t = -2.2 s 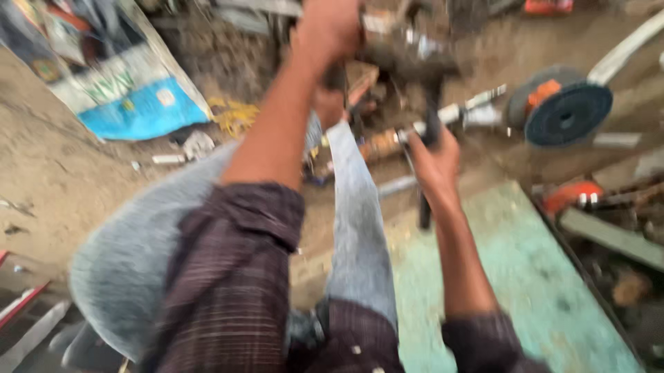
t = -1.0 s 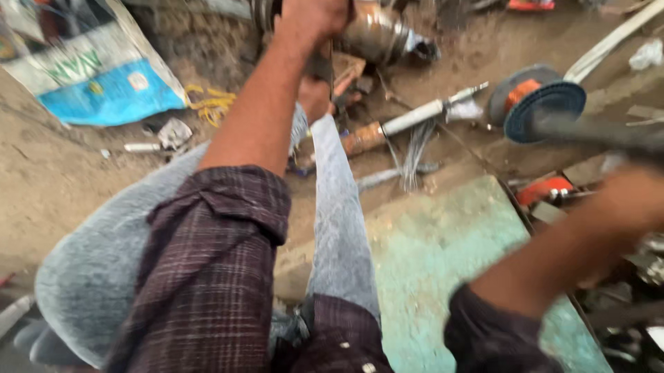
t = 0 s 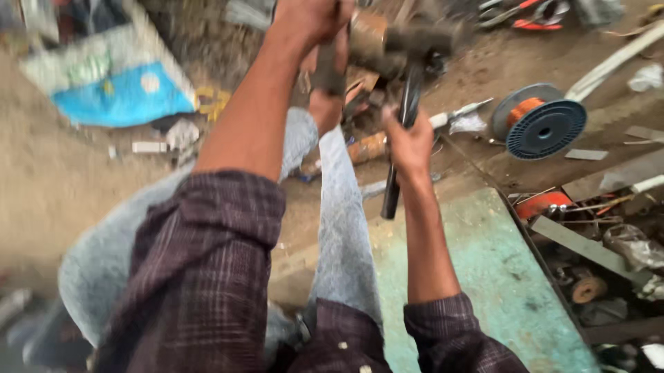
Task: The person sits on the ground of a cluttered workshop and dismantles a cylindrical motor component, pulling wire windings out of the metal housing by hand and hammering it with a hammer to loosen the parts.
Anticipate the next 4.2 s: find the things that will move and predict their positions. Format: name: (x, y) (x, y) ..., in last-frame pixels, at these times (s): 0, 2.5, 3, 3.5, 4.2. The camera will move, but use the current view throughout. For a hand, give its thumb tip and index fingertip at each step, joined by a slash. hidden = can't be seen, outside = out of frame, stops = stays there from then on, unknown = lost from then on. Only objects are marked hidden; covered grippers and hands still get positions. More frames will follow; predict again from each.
black-handled hammer: (413, 83) (543, 129) (546, 56) (396, 40) (473, 35)
right hand: (394, 115)/(399, 120) (577, 106)/(591, 95) (494, 80)/(513, 71) (382, 86)/(391, 81) (437, 76)/(431, 100)

